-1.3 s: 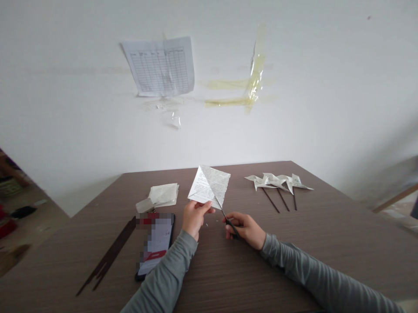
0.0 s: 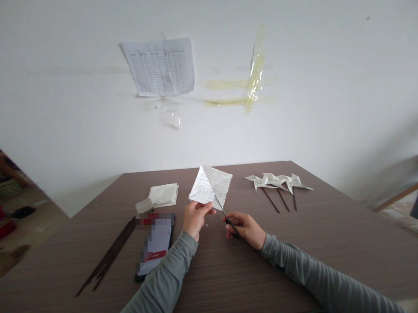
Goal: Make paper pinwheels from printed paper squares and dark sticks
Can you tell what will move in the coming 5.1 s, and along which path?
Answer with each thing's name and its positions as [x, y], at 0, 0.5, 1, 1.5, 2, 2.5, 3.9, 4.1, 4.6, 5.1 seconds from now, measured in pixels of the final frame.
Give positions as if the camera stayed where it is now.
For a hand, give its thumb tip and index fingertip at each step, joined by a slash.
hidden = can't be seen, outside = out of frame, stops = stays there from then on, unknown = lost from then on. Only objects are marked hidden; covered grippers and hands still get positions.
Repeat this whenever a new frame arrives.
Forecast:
black-handled scissors: [227, 219] [227, 218] [226, 218] [227, 218] [226, 218] [226, 218] [227, 218] [227, 217] [227, 218] [245, 197]
right hand: [219, 227]/[222, 224] [219, 226]/[221, 223] [219, 226]/[221, 223] [218, 227]/[222, 223] [217, 227]/[222, 223] [218, 226]/[221, 222] [218, 226]/[222, 222] [218, 226]/[222, 222] [220, 229]/[222, 224] [235, 200]/[240, 194]

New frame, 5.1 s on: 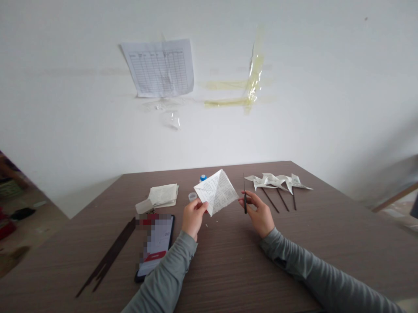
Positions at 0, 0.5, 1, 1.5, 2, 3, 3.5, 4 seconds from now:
creased printed paper square: [214, 191] [221, 196] [223, 195] [223, 196] [222, 196] [207, 187] [199, 184] [199, 184]
black-handled scissors: [245, 197] [242, 201] [242, 200] [239, 203] [239, 201] [236, 212] [230, 219] [227, 223]
right hand: [235, 200]/[240, 195] [233, 204]/[238, 200] [233, 204]/[238, 199] [232, 207]/[236, 202] [232, 205]/[237, 201] [228, 211]/[230, 207] [223, 223]/[221, 220] [221, 230]/[221, 229]

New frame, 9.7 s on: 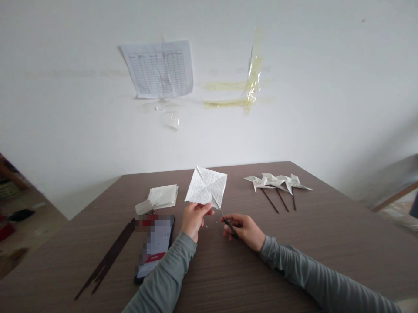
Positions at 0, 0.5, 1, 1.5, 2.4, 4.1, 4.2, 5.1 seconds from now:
creased printed paper square: [206, 187] [207, 187] [208, 187] [208, 187] [210, 188] [215, 191] [217, 194] [221, 201]
black-handled scissors: [225, 220] [225, 220] [225, 219] [225, 219] [226, 219] hidden [243, 201] [241, 208]

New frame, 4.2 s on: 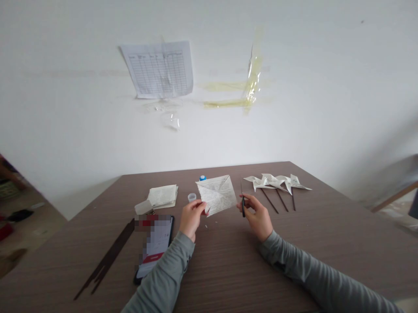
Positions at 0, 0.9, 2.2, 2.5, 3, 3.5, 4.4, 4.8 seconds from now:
creased printed paper square: [217, 194] [220, 201] [207, 188] [203, 186] [202, 185] stops
black-handled scissors: [243, 201] [240, 207] [236, 212] [232, 214] [226, 223] stops
right hand: [235, 202]/[238, 198] [231, 211]/[237, 204] [226, 210]/[229, 208] [223, 217]/[224, 215] [217, 230]/[221, 229] [216, 234]/[221, 231] stops

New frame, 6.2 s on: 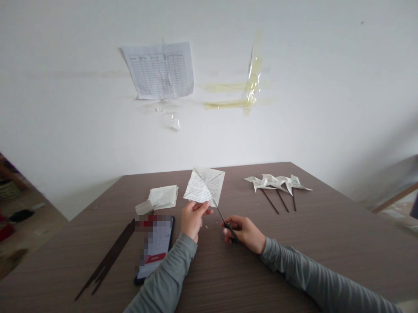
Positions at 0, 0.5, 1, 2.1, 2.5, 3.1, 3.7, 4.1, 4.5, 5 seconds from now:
creased printed paper square: [204, 186] [204, 186] [204, 186] [207, 187] [209, 188] [209, 187] [211, 188] stops

